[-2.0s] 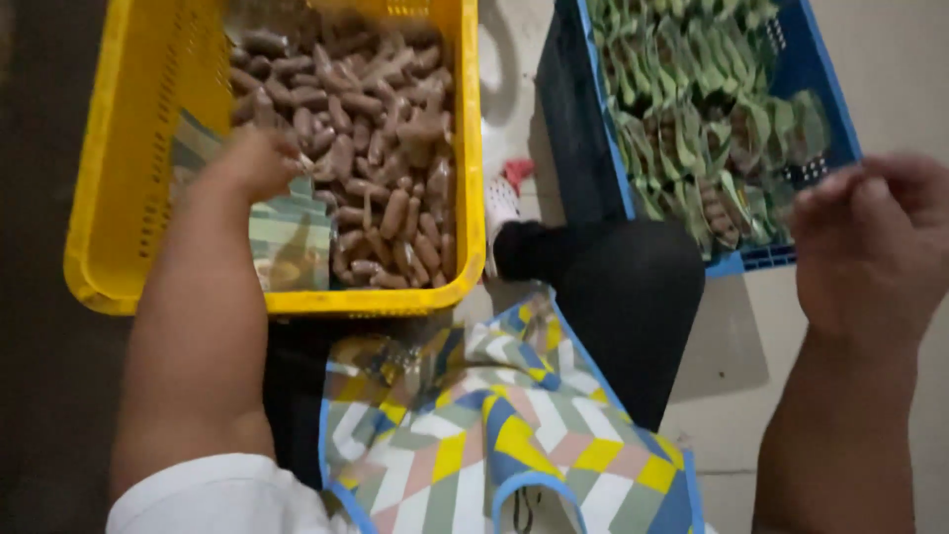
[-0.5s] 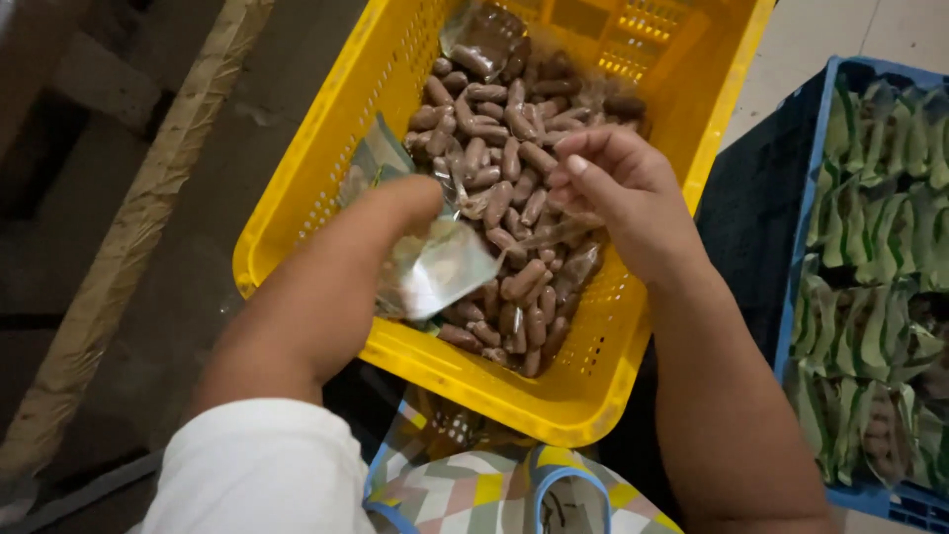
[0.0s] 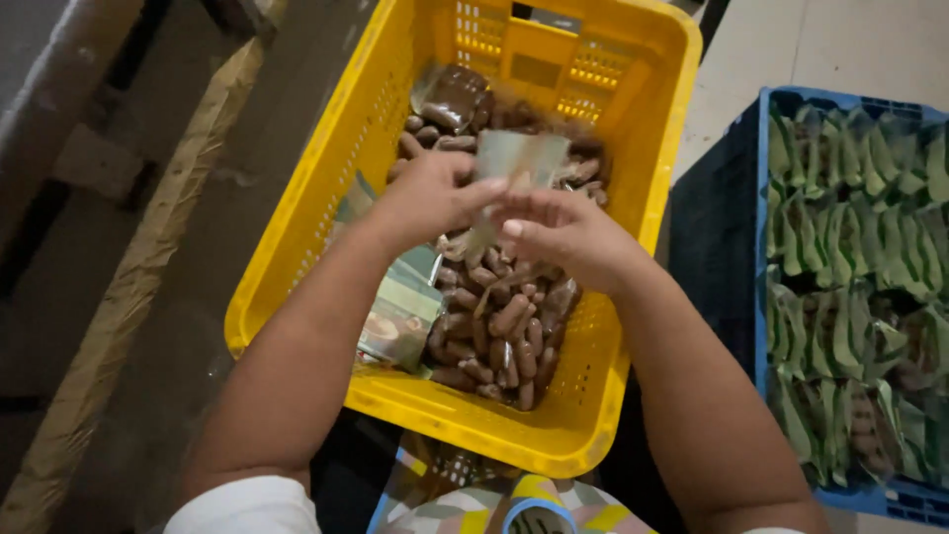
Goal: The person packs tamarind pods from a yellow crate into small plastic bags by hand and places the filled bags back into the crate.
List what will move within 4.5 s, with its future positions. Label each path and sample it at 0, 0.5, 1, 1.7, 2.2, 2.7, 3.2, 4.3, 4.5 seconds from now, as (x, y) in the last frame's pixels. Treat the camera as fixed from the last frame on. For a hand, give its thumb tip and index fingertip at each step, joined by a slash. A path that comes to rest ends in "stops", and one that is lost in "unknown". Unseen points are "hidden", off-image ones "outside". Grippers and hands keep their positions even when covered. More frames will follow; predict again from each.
green printed plastic pouch: (516, 178) (574, 178) (597, 157) (571, 177) (569, 175) (555, 173) (583, 148) (587, 162) (588, 156)
brown tamarind pod: hidden hidden hidden (555, 150) (559, 170) (563, 154) (567, 135) (573, 167) (578, 159)
left hand: (500, 190)/(488, 202) (577, 167)/(568, 164) (506, 196)/(515, 178) (543, 176)/(549, 144) (541, 189)/(536, 169) (538, 172)/(540, 167) (542, 147)/(528, 152) (542, 172)/(547, 152) (541, 174)/(549, 157)
right hand: (505, 229)/(499, 212) (576, 141)/(571, 166) (618, 133)/(619, 117) (596, 142)/(590, 113) (585, 150)/(570, 121) (574, 147)/(553, 125) (628, 111)/(590, 104) (596, 129)/(591, 133) (604, 127)/(593, 132)

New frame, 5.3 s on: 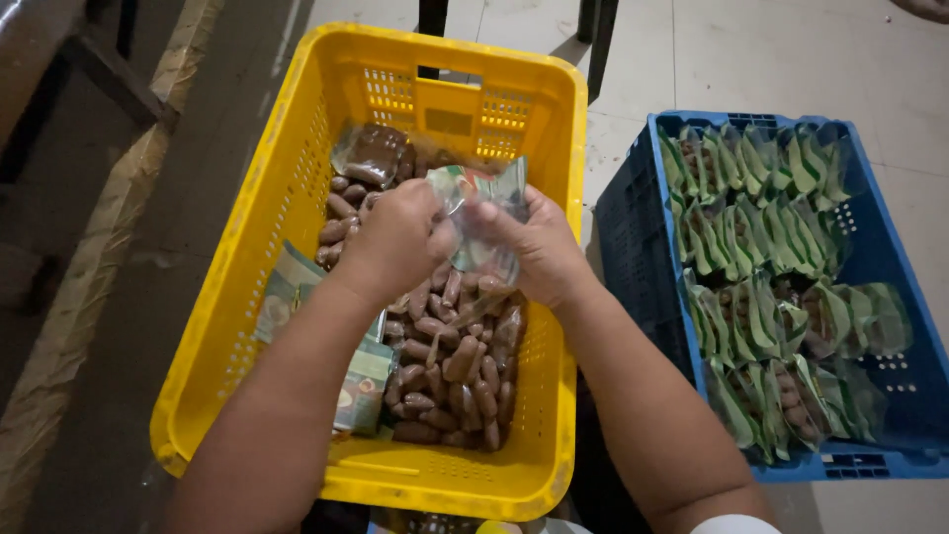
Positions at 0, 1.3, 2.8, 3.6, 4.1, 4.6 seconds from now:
green printed plastic pouch: (480, 217) (494, 222) (560, 175) (488, 223) stops
brown tamarind pod: (474, 215) (484, 227) (559, 185) (486, 252) stops
left hand: (447, 225)/(439, 223) (447, 218)/(468, 226) (467, 234)/(462, 219) (481, 227)/(470, 205) (491, 237)/(489, 203) (482, 229)/(474, 221)
right hand: (469, 204)/(480, 192) (477, 219)/(481, 196) (589, 171)/(564, 155) (509, 198)/(489, 195) stops

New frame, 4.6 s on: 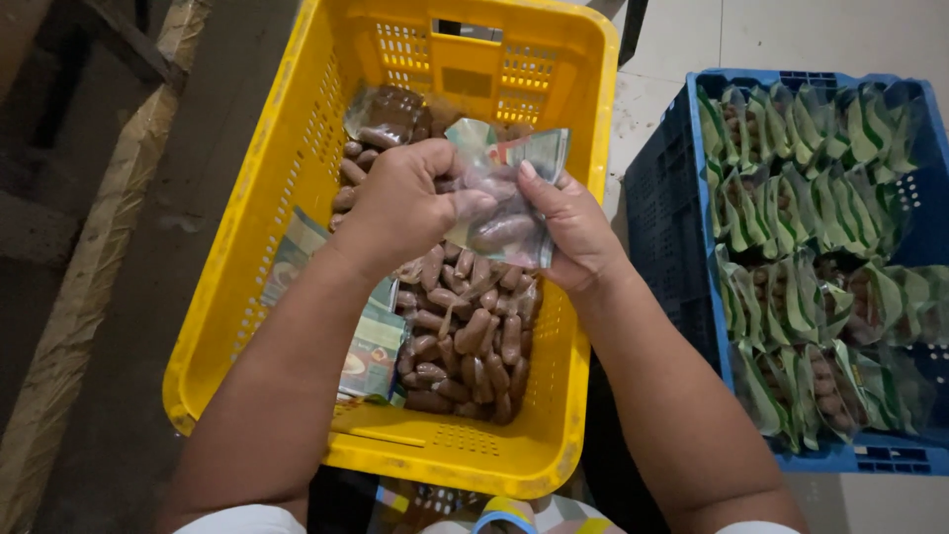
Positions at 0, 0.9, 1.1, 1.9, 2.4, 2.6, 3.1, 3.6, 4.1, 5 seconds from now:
green printed plastic pouch: (504, 193) (507, 190) (500, 191) (498, 195) (494, 194) (512, 165) (507, 167) (496, 174) (487, 191) (527, 157)
brown tamarind pod: (503, 231) (510, 229) (507, 231) (508, 234) (502, 233) (525, 203) (521, 215) (512, 208) (498, 228) (532, 201)
brown tamarind pod: (486, 190) (494, 194) (491, 198) (490, 198) (489, 192) (518, 169) (520, 179) (500, 178) (485, 202) (533, 168)
brown tamarind pod: hidden hidden hidden hidden hidden hidden hidden (394, 131) (465, 171) (539, 140)
left hand: (492, 201)/(485, 192) (487, 190)/(473, 184) (480, 186)/(465, 193) (489, 209)/(481, 200) (462, 211)/(458, 213) (425, 169)/(426, 135) (406, 219)/(384, 227) (387, 158)/(388, 134) (453, 198)/(441, 173) (385, 144)/(384, 156)
right hand: (521, 165)/(510, 164) (520, 156)/(505, 160) (514, 158)/(495, 165) (512, 171)/(496, 168) (508, 164)/(489, 171) (549, 140)/(512, 153) (571, 143)/(513, 150) (546, 148)/(497, 152) (548, 136)/(475, 153) (580, 126)/(550, 152)

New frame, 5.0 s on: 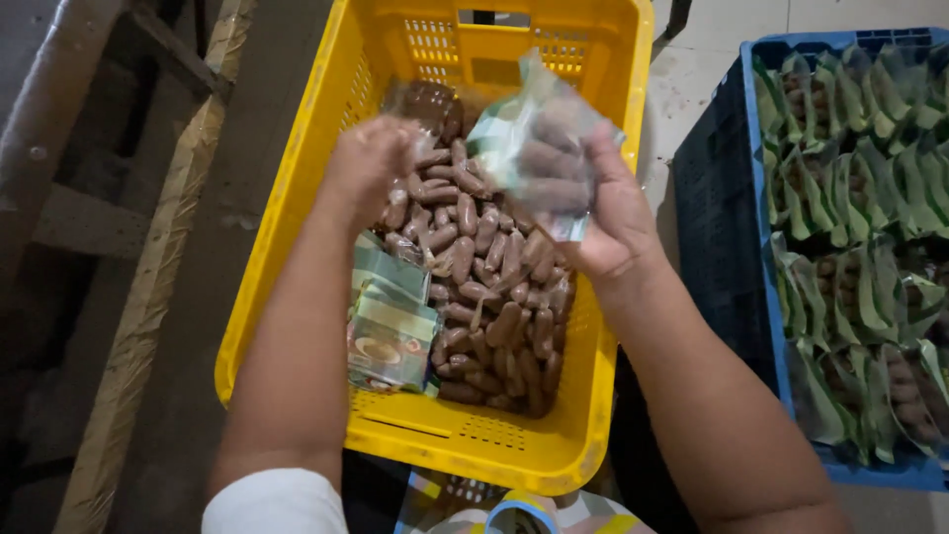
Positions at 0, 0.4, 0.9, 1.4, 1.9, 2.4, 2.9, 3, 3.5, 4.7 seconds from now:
green printed plastic pouch: (546, 148) (554, 147) (538, 163) (529, 193) (535, 190) (533, 189) (527, 180) (533, 175) (531, 174) (526, 197)
brown tamarind pod: (552, 194) (561, 200) (541, 208) (519, 240) (524, 239) (529, 240) (531, 227) (540, 224) (541, 226) (521, 245)
brown tamarind pod: (552, 160) (569, 168) (549, 179) hidden hidden hidden (526, 199) (535, 192) (545, 199) hidden
brown tamarind pod: (558, 131) (580, 141) (559, 154) hidden hidden hidden (528, 170) (539, 163) (549, 169) hidden
brown tamarind pod: hidden hidden (446, 141) (500, 173) (518, 167) (518, 169) (550, 143) (563, 137) (561, 134) hidden
left hand: (409, 141)/(407, 154) (409, 227)/(399, 202) (437, 166)/(444, 143) (512, 196)/(507, 183) (526, 200)/(507, 190) (488, 187)/(481, 195) (436, 138)/(437, 127) (447, 182)/(451, 173) (502, 256)/(498, 239) (505, 208)/(496, 198)
right hand: (603, 113)/(569, 143) (650, 108)/(575, 117) (640, 117)/(553, 110) (536, 167)/(515, 171) (544, 152)/(520, 170) (551, 155)/(523, 161) (557, 153)/(531, 155) (566, 152)/(536, 158) (589, 128)/(558, 143) (542, 162)/(523, 172)

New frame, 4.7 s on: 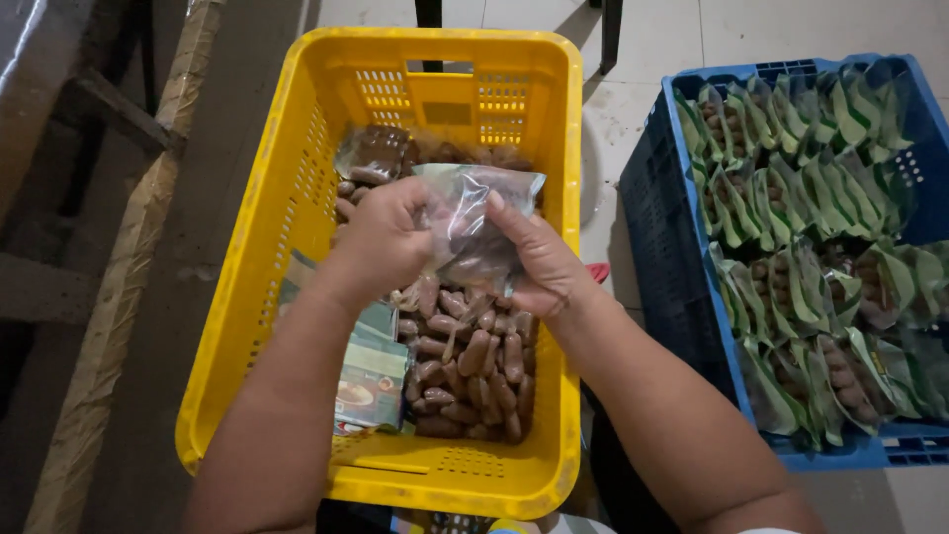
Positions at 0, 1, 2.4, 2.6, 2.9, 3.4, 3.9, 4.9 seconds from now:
green printed plastic pouch: (477, 225) (484, 207) (493, 222) (493, 221) (493, 227) (478, 235) (460, 210) (373, 180)
brown tamarind pod: (477, 270) (483, 253) (497, 259) (493, 264) (494, 274) (483, 278) (454, 266) (363, 225)
brown tamarind pod: hidden hidden (503, 231) (499, 237) (498, 248) (488, 253) (467, 244) (372, 203)
brown tamarind pod: hidden hidden (509, 206) (506, 212) (502, 223) (489, 221) (477, 219) (378, 185)
brown tamarind pod: hidden hidden (511, 180) (512, 186) (509, 195) (496, 194) (483, 193) (385, 167)
brown tamarind pod: (464, 205) (501, 170) (522, 164) (521, 166) (520, 175) (500, 184) (494, 168) (391, 152)
left hand: (459, 237)/(450, 228) (434, 223)/(392, 215) unknown
right hand: (489, 192)/(473, 202) (494, 177)/(479, 195) (530, 182)/(518, 197) (523, 178)/(505, 198) (523, 184)/(498, 203) (492, 197)/(484, 198) (514, 164)/(474, 167) (594, 141)/(605, 110)

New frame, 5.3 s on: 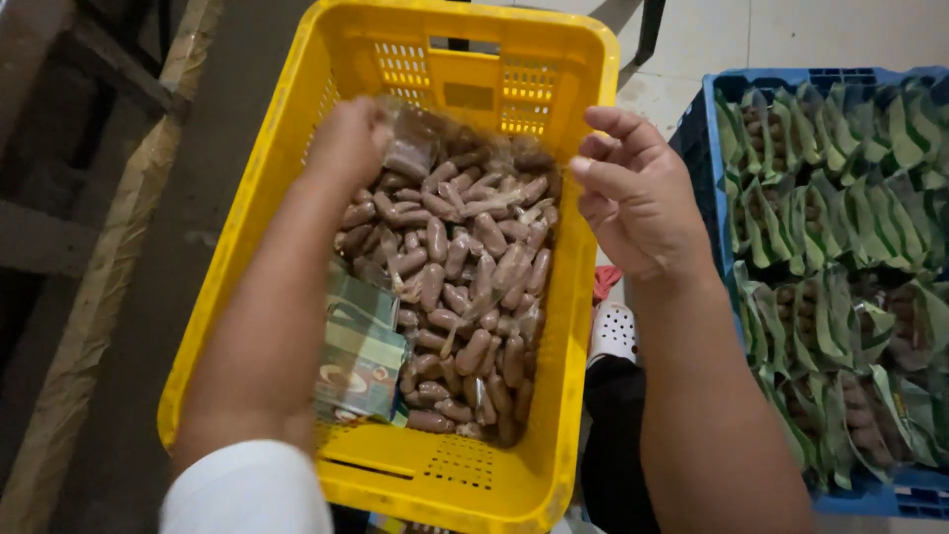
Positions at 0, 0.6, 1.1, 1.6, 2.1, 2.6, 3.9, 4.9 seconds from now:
green printed plastic pouch: (406, 142) (380, 140) stops
green printed plastic pouch: (359, 368) (359, 368) (355, 367) (369, 304) (425, 257) (418, 224) (487, 242) (445, 223)
left hand: (390, 140)/(387, 125) (374, 340)/(380, 296) (365, 337)/(379, 293) (365, 263)/(367, 259) (470, 194)/(468, 172) (450, 201)/(432, 210) (445, 233)/(460, 207) (441, 233)/(452, 240)
right hand: (579, 165)/(598, 119) (472, 311)/(441, 201) (462, 286)/(446, 238) (456, 287)/(438, 257) (463, 239)/(455, 231) (487, 182)/(487, 200) (514, 194)/(505, 172) (501, 173)/(498, 144)

